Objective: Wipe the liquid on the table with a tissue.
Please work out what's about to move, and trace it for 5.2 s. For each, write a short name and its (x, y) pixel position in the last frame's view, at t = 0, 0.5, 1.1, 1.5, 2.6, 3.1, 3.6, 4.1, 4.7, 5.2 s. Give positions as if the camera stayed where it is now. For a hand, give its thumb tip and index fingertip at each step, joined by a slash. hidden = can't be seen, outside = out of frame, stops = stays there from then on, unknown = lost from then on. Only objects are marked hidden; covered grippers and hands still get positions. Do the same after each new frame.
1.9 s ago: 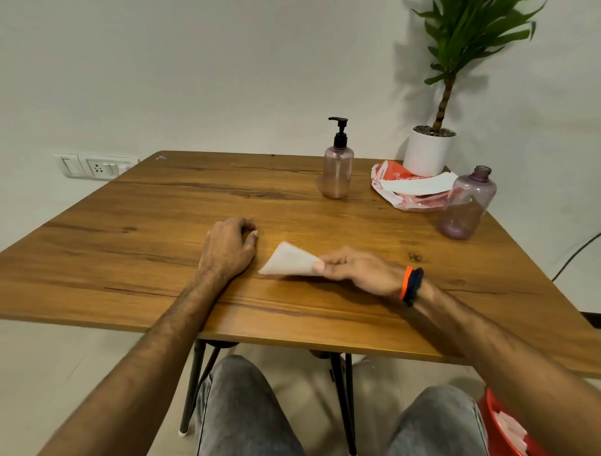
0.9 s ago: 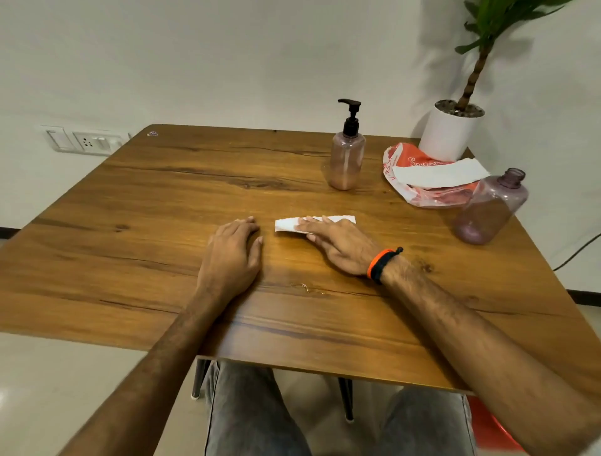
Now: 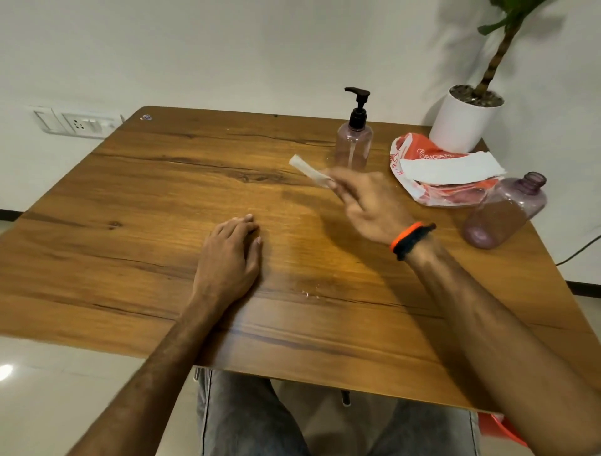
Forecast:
white paper tissue: (316, 175) (312, 250) (307, 184) (325, 246) (325, 248) (323, 262) (326, 255) (335, 214) (296, 236) (333, 228)
left hand: (258, 241)/(256, 229) (258, 242)/(256, 226) (258, 241)/(256, 228) (258, 241)/(257, 227) (300, 244)/(291, 228) (286, 243)/(298, 241) (303, 241)/(284, 225) (257, 246)/(257, 230) (257, 245)/(258, 228) (256, 251)/(259, 231)
right hand: (335, 184)/(316, 175) (317, 261)/(292, 254) (334, 188)/(313, 178) (329, 255)/(310, 248) (332, 236)/(325, 226) (336, 245)/(331, 241) (322, 250)/(323, 230) (346, 225)/(325, 202) (308, 246)/(277, 230) (353, 239)/(320, 215)

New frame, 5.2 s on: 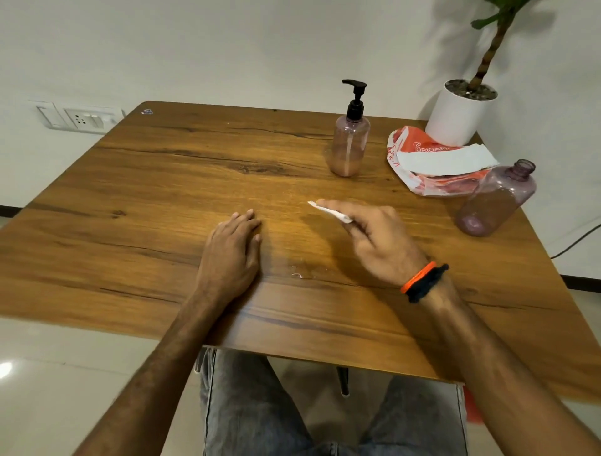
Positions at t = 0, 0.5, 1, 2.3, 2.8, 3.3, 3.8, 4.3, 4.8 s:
white paper tissue: (332, 212) (318, 258) (267, 324) (276, 318) (272, 314) (291, 300) (305, 298) (303, 269) (297, 264)
left hand: (257, 237)/(260, 218) (240, 244)/(254, 227) (241, 243)/(253, 225) (218, 283)/(228, 259) (217, 283)/(229, 261) (217, 284)/(228, 260) (219, 284)/(229, 260) (224, 279)/(231, 256) (224, 278)/(232, 256)
right hand: (351, 223)/(319, 200) (316, 278)/(299, 240) (272, 342)/(244, 317) (285, 309)/(269, 321) (277, 336)/(239, 301) (293, 277)/(285, 272) (339, 318)/(301, 284) (328, 279)/(306, 247) (309, 277)/(282, 246)

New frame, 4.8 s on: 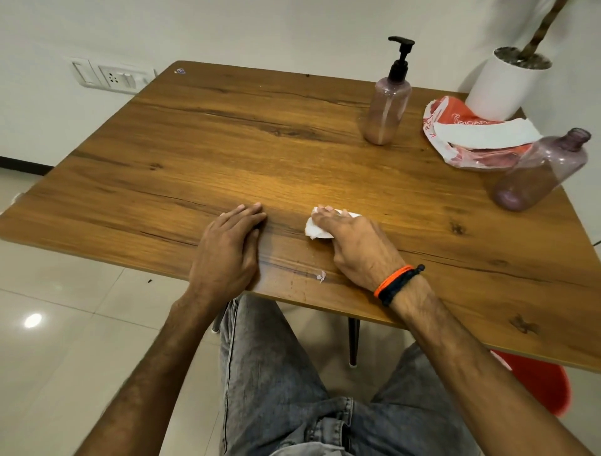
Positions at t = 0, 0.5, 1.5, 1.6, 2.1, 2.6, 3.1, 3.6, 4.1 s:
white paper tissue: (327, 224) (298, 290) (332, 217) (324, 218) (303, 310) (293, 306) (284, 299) (312, 295) (303, 303)
right hand: (338, 237)/(313, 206) (319, 287)/(282, 273) (345, 224)/(316, 203) (344, 225)/(313, 202) (323, 309)/(273, 299) (304, 322)/(269, 290) (298, 311)/(256, 288) (326, 309)/(287, 278) (317, 323)/(281, 291)

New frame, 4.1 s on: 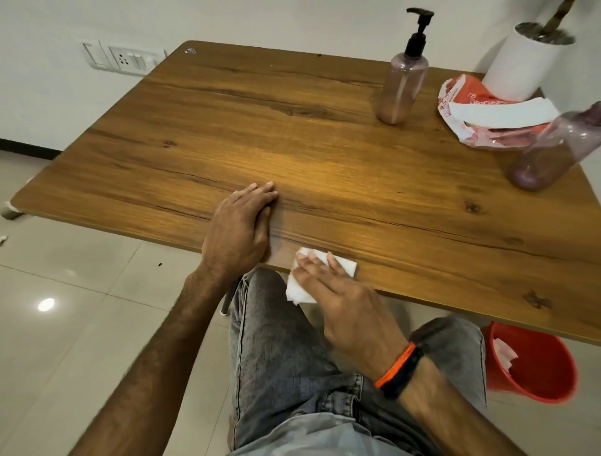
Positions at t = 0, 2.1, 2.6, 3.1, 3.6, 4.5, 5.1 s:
white paper tissue: (317, 275) (335, 234) (341, 218) (386, 180) (352, 270) (307, 247) (396, 149)
left hand: (267, 208)/(276, 189) (269, 206)/(279, 188) (270, 207)/(281, 188) (271, 208)/(280, 189) (270, 208)/(280, 190) (266, 207)/(278, 189) (291, 176)/(296, 162)
right hand: (331, 295)/(296, 262) (366, 233)/(353, 239) (353, 228)/(324, 209) (409, 190)/(375, 162) (369, 286)/(328, 262) (313, 259)/(282, 247) (419, 159)/(393, 134)

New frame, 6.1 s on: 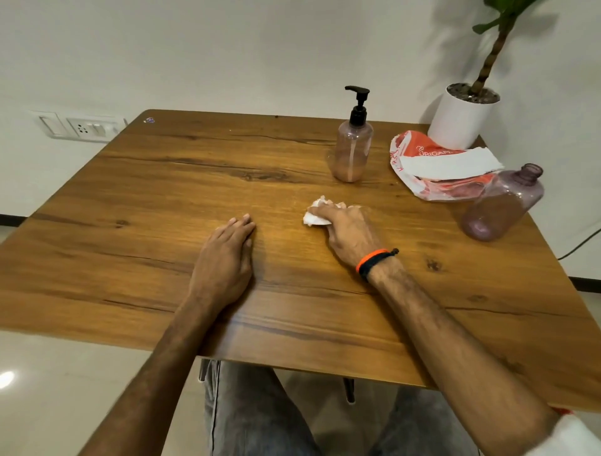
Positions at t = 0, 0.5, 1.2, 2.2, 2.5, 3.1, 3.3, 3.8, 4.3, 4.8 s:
white paper tissue: (319, 212) (303, 200) (284, 264) (326, 189) (315, 236) (337, 203) (332, 236) (355, 195) (374, 235) (300, 314)
right hand: (334, 221)/(310, 210) (312, 201)/(292, 185) (297, 258)/(267, 251) (343, 193)/(318, 182) (323, 244)/(299, 236) (352, 208)/(329, 199) (341, 245)/(317, 233) (370, 197)/(348, 187) (385, 247)/(360, 232) (307, 323)/(280, 308)

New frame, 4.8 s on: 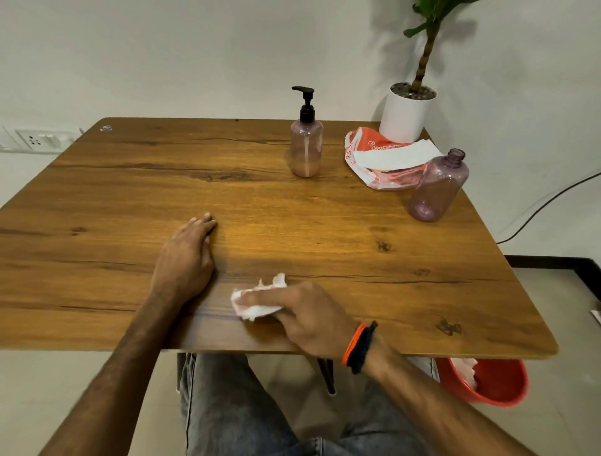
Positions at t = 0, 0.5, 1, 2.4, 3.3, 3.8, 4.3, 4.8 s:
white paper tissue: (257, 299) (311, 194) (264, 216) (233, 309) (221, 357) (262, 242) (267, 339) (285, 264)
left hand: (207, 239)/(214, 220) (207, 240)/(214, 221) (206, 240)/(214, 221) (189, 276)/(197, 254) (179, 283)/(192, 260) stops
right hand: (264, 306)/(238, 295) (328, 200)/(307, 186) (270, 213)/(248, 200) (237, 320)/(213, 312) (242, 357)/(203, 367) (279, 247)/(253, 240) (283, 331)/(242, 333) (298, 270)/(272, 264)

